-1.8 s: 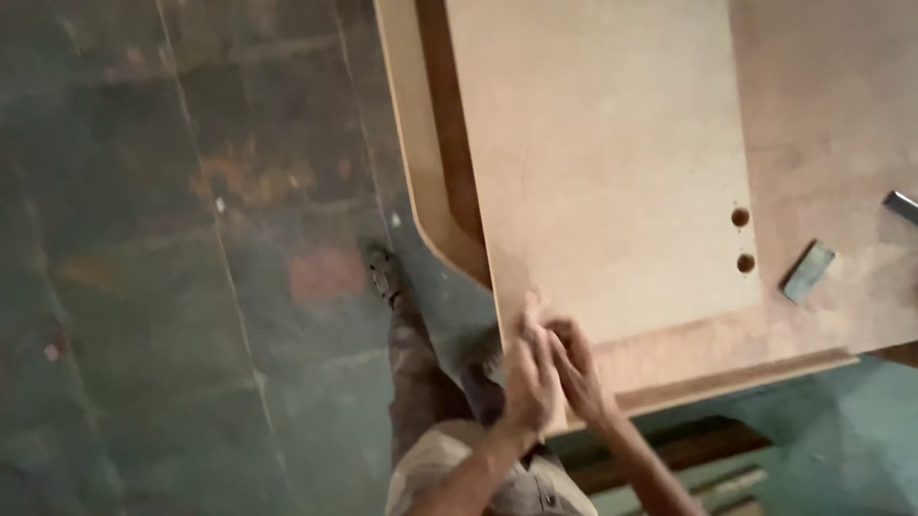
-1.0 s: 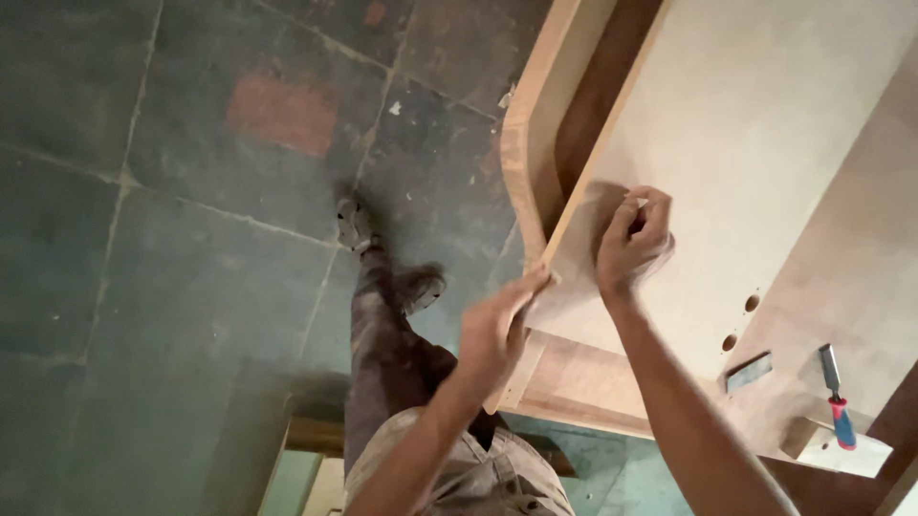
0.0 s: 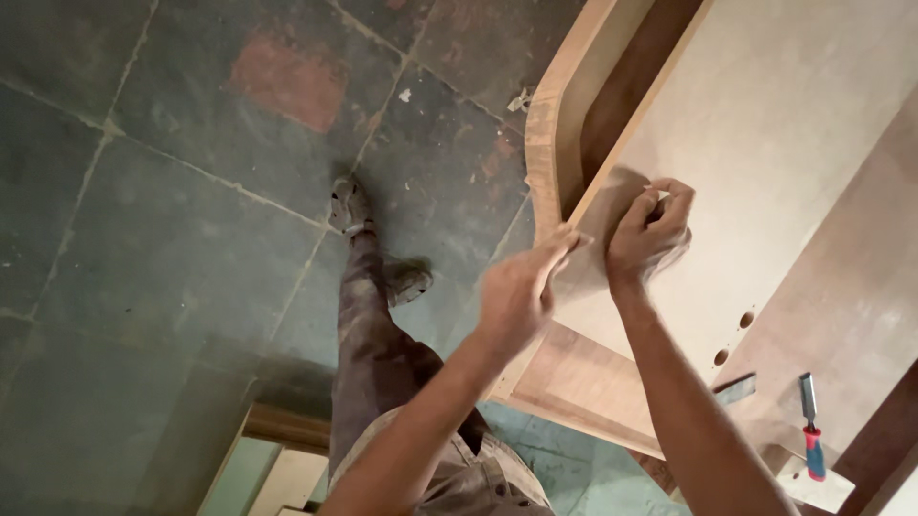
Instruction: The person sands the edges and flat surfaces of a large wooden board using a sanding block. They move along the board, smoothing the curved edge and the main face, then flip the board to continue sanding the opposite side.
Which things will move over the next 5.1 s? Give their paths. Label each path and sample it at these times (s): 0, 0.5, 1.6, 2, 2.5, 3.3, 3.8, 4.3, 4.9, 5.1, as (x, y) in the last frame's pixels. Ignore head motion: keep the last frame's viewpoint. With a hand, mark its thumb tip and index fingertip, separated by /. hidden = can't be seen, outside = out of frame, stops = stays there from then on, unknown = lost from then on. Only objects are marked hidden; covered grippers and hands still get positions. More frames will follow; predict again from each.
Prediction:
small folded brown sandpaper: (577, 241) (537, 289) (573, 247) (586, 232) (551, 277) (543, 315) (671, 162) (656, 115) (620, 190) (650, 120)
left hand: (541, 276)/(565, 246) (519, 314)/(541, 272) (580, 274)/(585, 226) (565, 268)/(577, 224) (537, 295)/(553, 262) (527, 311)/(547, 278) (651, 220)/(667, 168) (631, 149)/(648, 114) (596, 210)/(625, 162) (626, 143)/(646, 97)

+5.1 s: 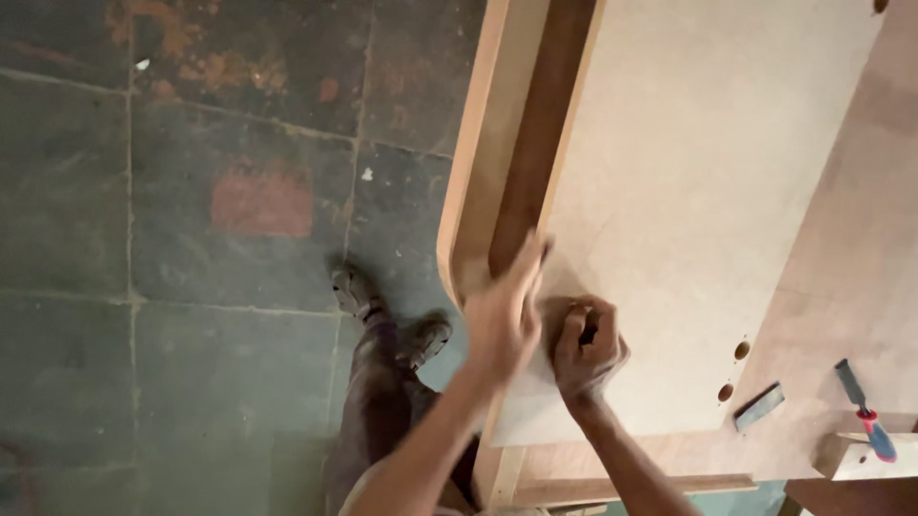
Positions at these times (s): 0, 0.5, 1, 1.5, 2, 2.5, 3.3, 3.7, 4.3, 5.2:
small folded brown sandpaper: (545, 251) (543, 227) (542, 256) (519, 319) (515, 349) (525, 343) (544, 241) (584, 137) (557, 197) (611, 118)
left hand: (530, 276)/(532, 233) (522, 264)/(533, 221) (519, 303)/(529, 261) (503, 361)/(514, 314) (520, 387)/(504, 335) (488, 236)/(505, 213) (486, 149)/(525, 185) (493, 142)/(528, 185) (495, 142)/(526, 182) (507, 145)/(536, 195)
right hand: (585, 306)/(581, 300) (584, 303)/(579, 298) (583, 303)/(577, 297) (580, 305)/(576, 297) (526, 366)/(519, 345) (513, 330)/(520, 331) (545, 221)/(553, 242) (567, 146)/(583, 165) (536, 191)/(558, 180) (593, 110)/(616, 98)

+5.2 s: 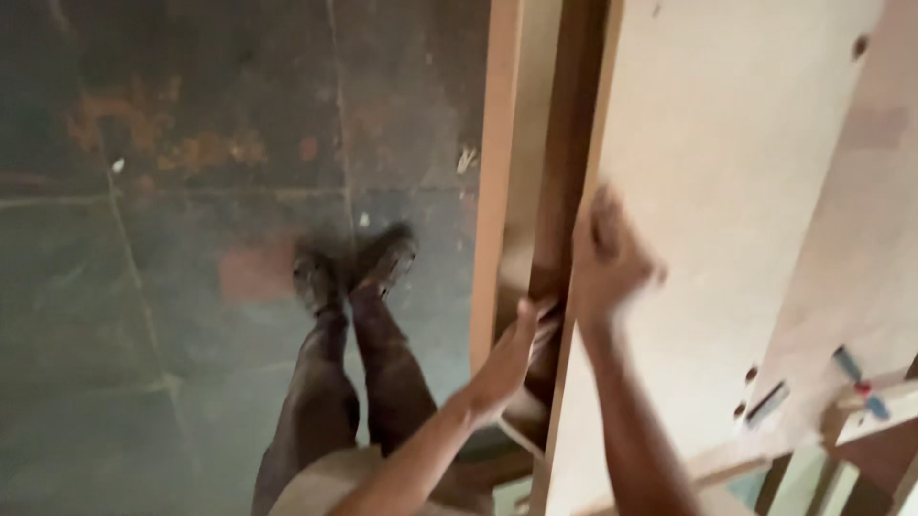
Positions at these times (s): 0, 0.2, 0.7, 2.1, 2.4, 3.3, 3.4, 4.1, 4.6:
small folded brown sandpaper: (604, 222) (565, 361) (577, 278) hidden (573, 297) (587, 160) (591, 106) (642, 139) (598, 184)
left hand: (522, 300)/(547, 296) (513, 305)/(541, 296) (511, 301)/(541, 295) (588, 310)/(558, 261) (600, 323)/(550, 273) (595, 189)/(571, 143) (594, 139)/(572, 95) (627, 166)/(635, 123) (574, 215)/(577, 166)
right hand: (586, 217)/(605, 201) (558, 341)/(577, 328) (565, 278)/(578, 267) (562, 302)/(578, 271) (582, 301)/(582, 260) (690, 109)/(719, 77) (691, 108)/(716, 77) (700, 108)/(706, 85) (698, 116)/(707, 88)

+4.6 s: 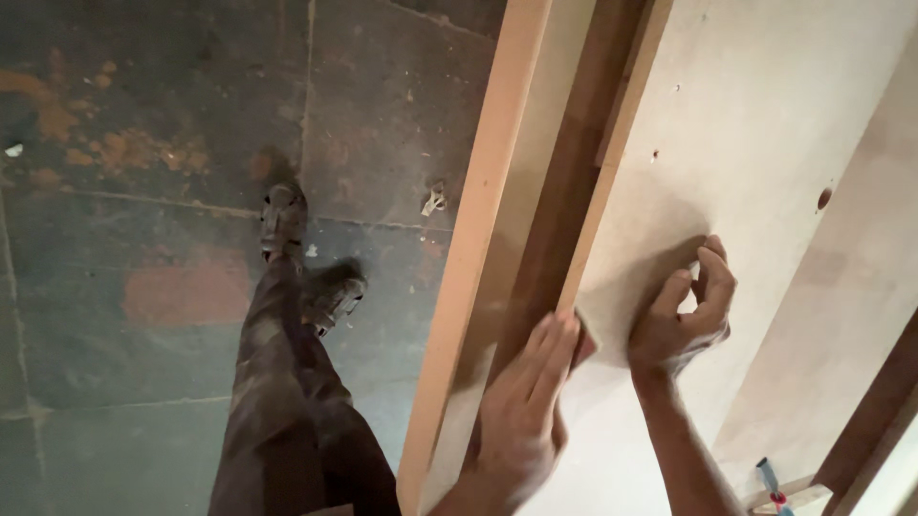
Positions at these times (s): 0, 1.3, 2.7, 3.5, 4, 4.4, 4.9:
small folded brown sandpaper: (581, 344) (572, 336) (569, 293) (635, 71) outside (662, 15) (634, 111)
left hand: (548, 368)/(562, 321) (531, 368)/(557, 313) (559, 300)/(581, 264) (594, 116)/(628, 60) (636, 29)/outside (633, 46)/outside (584, 159)/(647, 66)
right hand: (689, 272)/(703, 246) (682, 264)/(696, 227) (740, 89)/(738, 54) (737, 107)/(729, 73) (766, 73)/(768, 39) (811, 133)/(787, 113) (834, 107)/(798, 98)

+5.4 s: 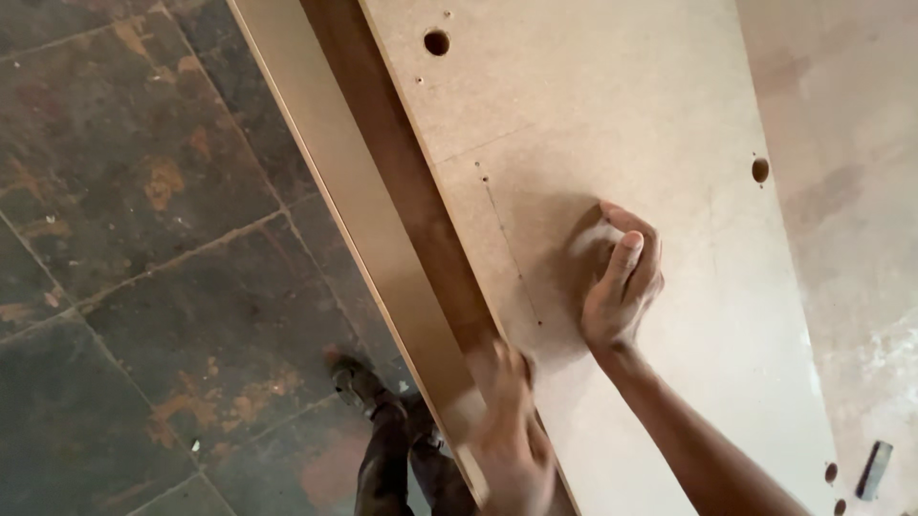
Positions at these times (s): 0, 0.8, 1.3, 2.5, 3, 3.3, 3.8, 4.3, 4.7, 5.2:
small folded brown sandpaper: (525, 370) (433, 171) (418, 133) (388, 31) (403, 109) (389, 21) (409, 70) (416, 100) (422, 161) (460, 31)
left hand: (517, 411)/(508, 356) (451, 240)/(430, 198) (425, 164)/(395, 126) (391, 81)/(389, 45) (392, 149)/(375, 83) (393, 85)/(362, 19) (408, 135)/(379, 56) (404, 159)/(392, 83) (383, 149)/(391, 117) outside
right hand: (637, 233)/(612, 214) (628, 231)/(607, 213) (626, 238)/(604, 221) (518, 171)/(540, 110) (514, 160)/(533, 101) (519, 179)/(539, 122) (516, 168)/(534, 114) (514, 165)/(532, 110) (464, 181)/(468, 174) (434, 33)/(463, 34)

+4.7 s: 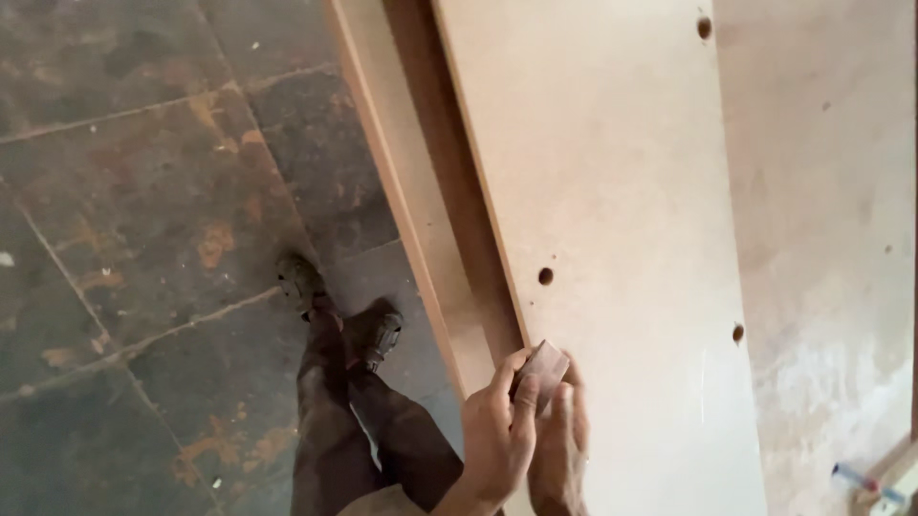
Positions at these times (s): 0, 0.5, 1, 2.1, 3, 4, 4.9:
small folded brown sandpaper: (542, 371) (570, 277) (564, 289) (533, 276) (531, 267) (651, 373) (522, 304)
left hand: (529, 379)/(532, 352) (525, 214)/(508, 171) (514, 199)/(508, 158) (518, 198)/(520, 164) (513, 194)/(518, 160) outside/(601, 509) (487, 323)/(478, 292)
right hand: (570, 388)/(558, 360) (551, 274)/(571, 279) (546, 279)/(557, 295) (535, 291)/(538, 276) (528, 293)/(543, 254) (655, 369)/(648, 366) (510, 292)/(528, 311)

